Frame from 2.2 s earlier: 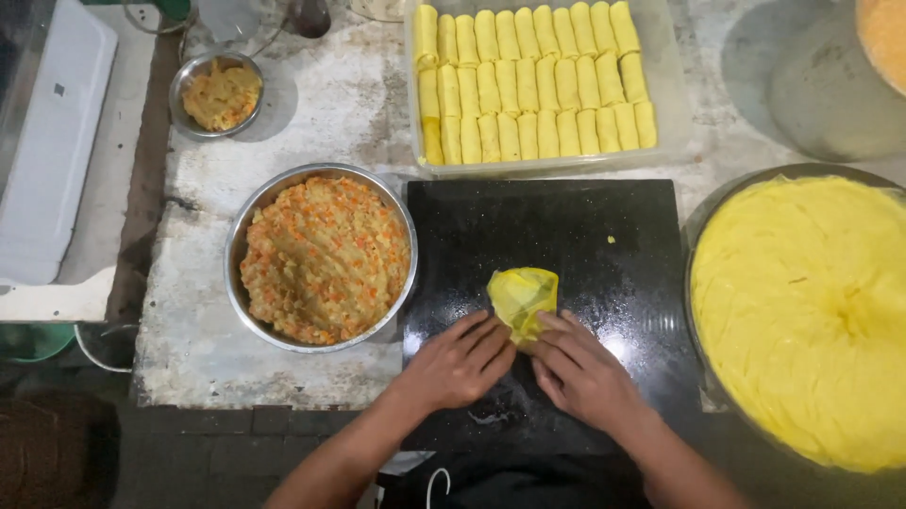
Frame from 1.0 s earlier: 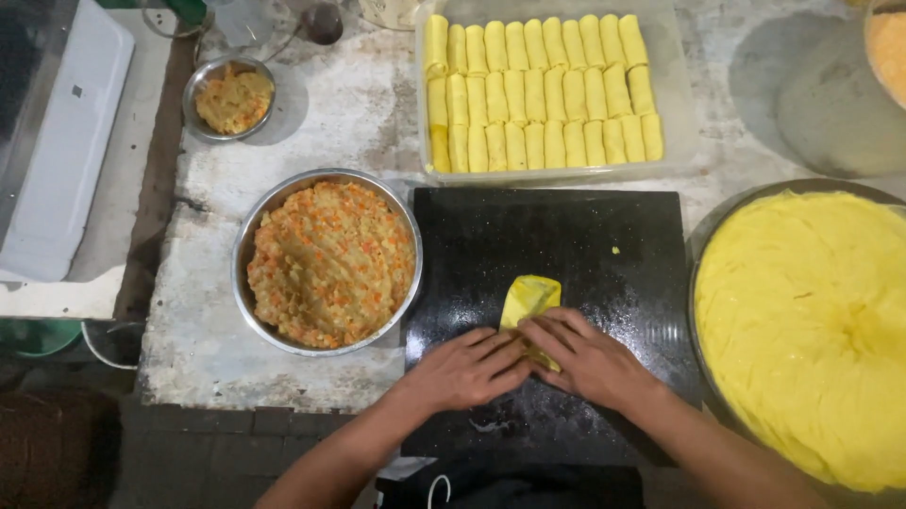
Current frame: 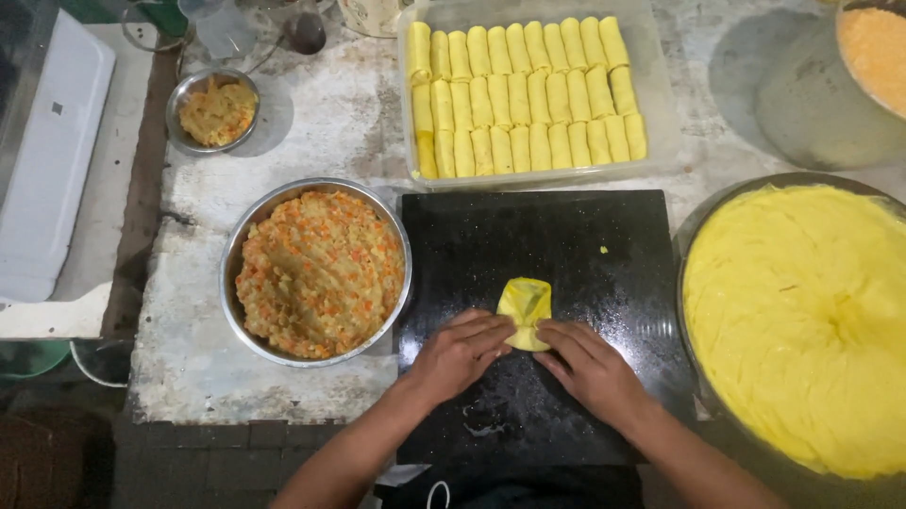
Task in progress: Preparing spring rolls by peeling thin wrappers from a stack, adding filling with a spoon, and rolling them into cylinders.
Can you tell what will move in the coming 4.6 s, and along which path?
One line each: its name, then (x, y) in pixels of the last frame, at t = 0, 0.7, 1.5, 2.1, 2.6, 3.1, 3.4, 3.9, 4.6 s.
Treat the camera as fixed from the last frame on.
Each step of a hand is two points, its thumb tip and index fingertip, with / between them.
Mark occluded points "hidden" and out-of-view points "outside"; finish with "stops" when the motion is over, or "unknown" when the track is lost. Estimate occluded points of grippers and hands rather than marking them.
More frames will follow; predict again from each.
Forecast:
yellow spring roll wrapper: (525, 314) (529, 306) (527, 298) (527, 285) (526, 290) (510, 285) (495, 136) (434, 44) (433, 52)
left hand: (509, 349)/(517, 328) (516, 319)/(520, 302) (520, 308)/(525, 274) (520, 280)/(514, 264) (518, 301)/(519, 283) (498, 289)/(498, 254) (476, 366)/(463, 316) (467, 341)/(472, 331) (466, 349)/(470, 327)
right hand: (537, 360)/(538, 334) (535, 334)/(538, 312) (538, 313)/(532, 286) (540, 292)/(536, 276) (532, 303)/(525, 279) (517, 309)/(514, 288) (467, 166)/(509, 111) (445, 43)/(447, 62) (438, 87)/(446, 56)

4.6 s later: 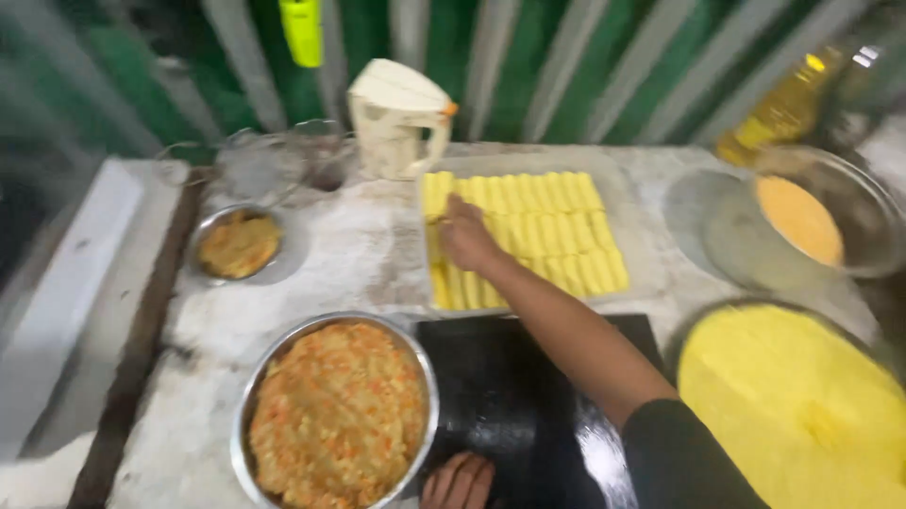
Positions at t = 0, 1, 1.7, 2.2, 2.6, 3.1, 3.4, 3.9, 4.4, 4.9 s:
yellow spring roll wrapper: hidden hidden outside outside outside outside outside outside (874, 377) (875, 342)
left hand: (495, 490)/(494, 463) (881, 486)/(884, 477) outside/(901, 467) outside outside outside outside outside (837, 346)/(832, 348) (844, 354)/(823, 311)
right hand: (448, 224)/(454, 198) outside outside outside outside outside outside outside (905, 349)/(898, 349) outside

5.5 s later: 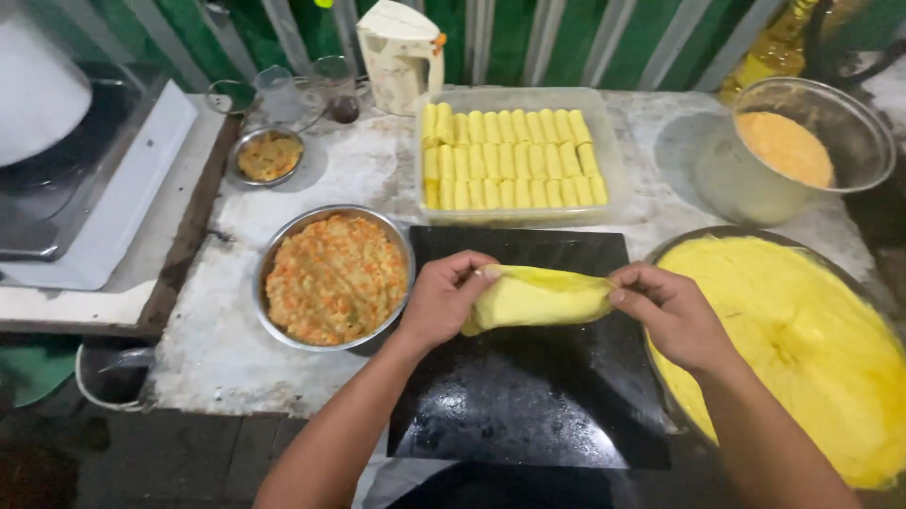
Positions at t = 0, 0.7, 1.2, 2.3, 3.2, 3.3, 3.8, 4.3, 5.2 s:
yellow spring roll wrapper: (541, 298) (542, 367) (522, 381) (510, 300) (509, 355) stops
portion of vegetable filling: hidden hidden hidden hidden hidden hidden (335, 322) (344, 325) (499, 360)
left hand: (492, 268)/(500, 268) (509, 377)/(520, 348) (475, 330)/(481, 340) (480, 309)/(489, 306) (406, 392)/(400, 379) (351, 366)/(347, 360) (307, 341)/(298, 343) (314, 344)/(304, 342) (480, 364)/(492, 354)
right hand: (616, 292)/(607, 293) (548, 337)/(529, 345) (562, 360)/(548, 364) (570, 301)/(550, 297) (459, 337)/(436, 318) (401, 318)/(373, 298) (341, 310)/(328, 319) (351, 351)/(336, 332) (508, 371)/(486, 358)

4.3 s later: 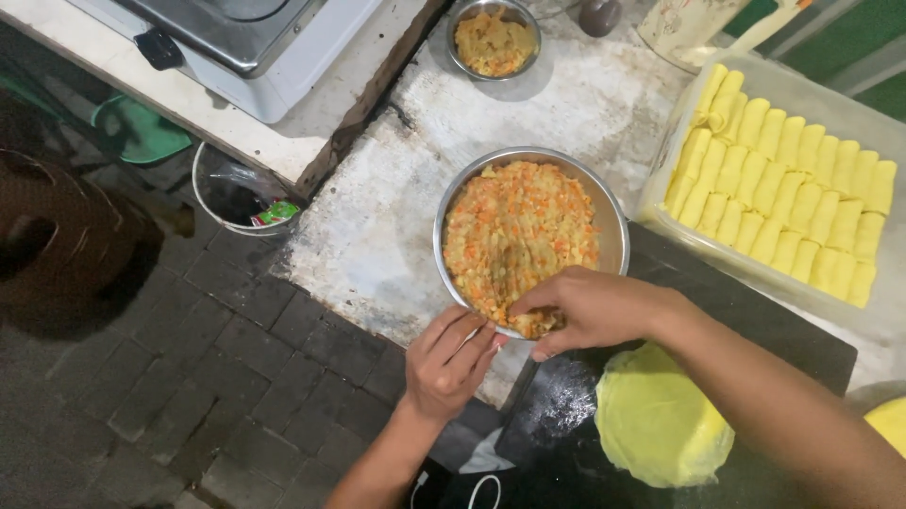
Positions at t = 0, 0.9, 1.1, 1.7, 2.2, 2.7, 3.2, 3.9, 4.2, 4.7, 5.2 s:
yellow spring roll wrapper: (662, 416) (662, 416) (662, 416) (662, 416) (662, 416) (662, 407) (678, 401) (672, 394) (676, 394) (665, 395) (673, 390)
portion of vegetable filling: (534, 321) (687, 450) (682, 451) (671, 455) (665, 452) (663, 448) (675, 445) hidden hidden hidden hidden
left hand: (505, 336)/(493, 326) (681, 459)/(694, 450) (654, 448)/(665, 440) (648, 453)/(669, 442) (640, 437)/(653, 440) (640, 473)/(646, 462) (686, 463)/(678, 452) (679, 450)/(686, 439) (665, 435)/(668, 423) (619, 411)/(624, 402) (647, 445)/(663, 444)
right hand: (535, 359)/(511, 315) (671, 450)/(647, 418) (653, 457)/(646, 417) (670, 471)/(693, 455) (669, 480)/(689, 470) (686, 502)/(690, 483) (657, 479)/(694, 456) (697, 443)/(699, 424) (676, 447)/(680, 424) (708, 474)/(716, 467) (668, 469)/(680, 448)

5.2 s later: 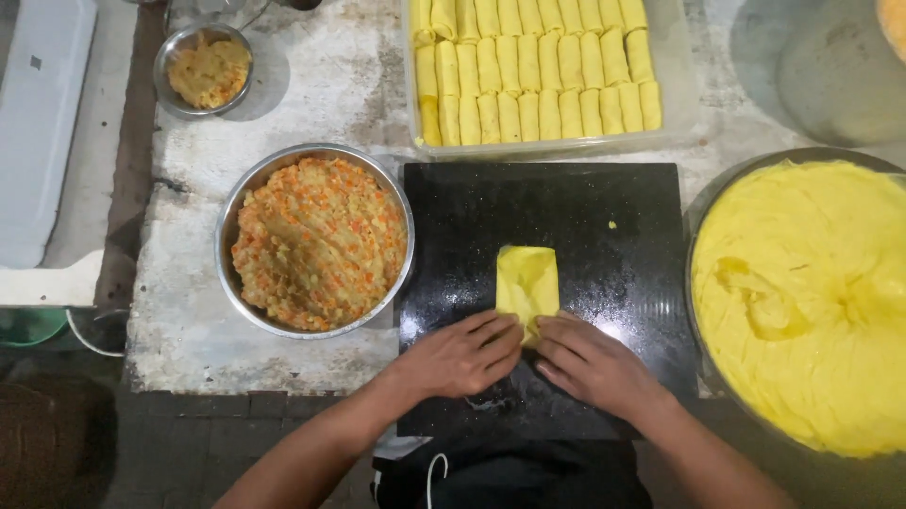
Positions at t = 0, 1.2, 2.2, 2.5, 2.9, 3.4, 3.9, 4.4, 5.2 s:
yellow spring roll wrapper: (527, 291) (531, 288) (530, 274) (530, 271) (531, 265) (528, 256) (529, 252) (535, 241) (532, 289)
left hand: (508, 357)/(518, 349) (518, 332)/(522, 312) (519, 296)/(519, 284) (521, 280)/(521, 264) (523, 291)/(520, 262) (521, 268)/(519, 245) (513, 246)/(511, 237) (526, 255)/(532, 234) (516, 292)/(519, 264)
right hand: (538, 366)/(534, 344) (546, 334)/(551, 310) (541, 311)/(546, 296) (546, 298)/(541, 281) (546, 275)/(542, 261) (547, 262)/(543, 250) (547, 262)/(543, 241) (547, 232)/(539, 222) (541, 308)/(527, 280)

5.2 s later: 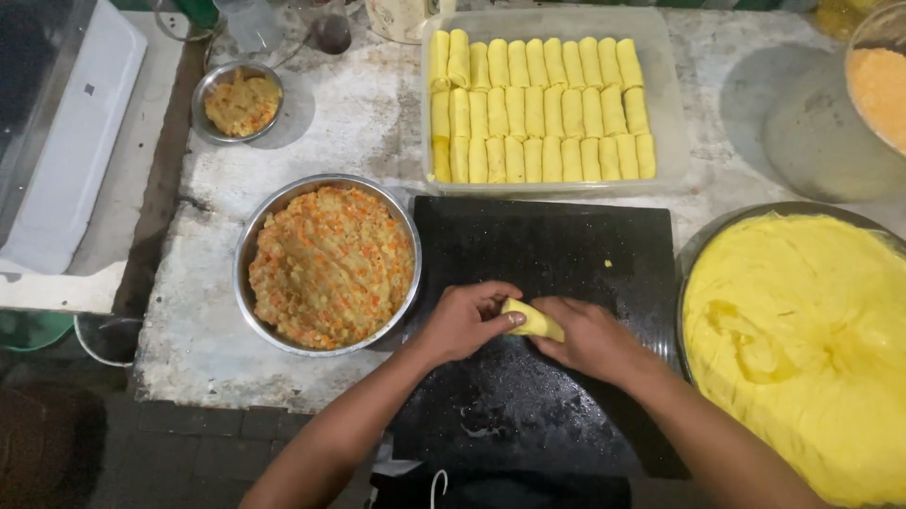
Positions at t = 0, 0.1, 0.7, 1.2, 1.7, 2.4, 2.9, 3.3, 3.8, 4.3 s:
yellow spring roll wrapper: (532, 321) (532, 332) (517, 343) (509, 82) (489, 45) (479, 62) (479, 62) (479, 62) (479, 62) hidden
left hand: (517, 323)/(521, 297) (521, 349)/(528, 306) (502, 362)/(516, 319) (473, 373)/(472, 340) (461, 340)/(471, 333) (465, 349)/(474, 333) (580, 365)/(587, 339) (822, 387)/(831, 381) outside outside
right hand: (540, 340)/(528, 312) (541, 360)/(529, 334) (505, 378)/(505, 356) (476, 108)/(523, 69) (481, 68)/(505, 28) (481, 119)/(474, 83) (823, 319)/(818, 305) outside outside outside

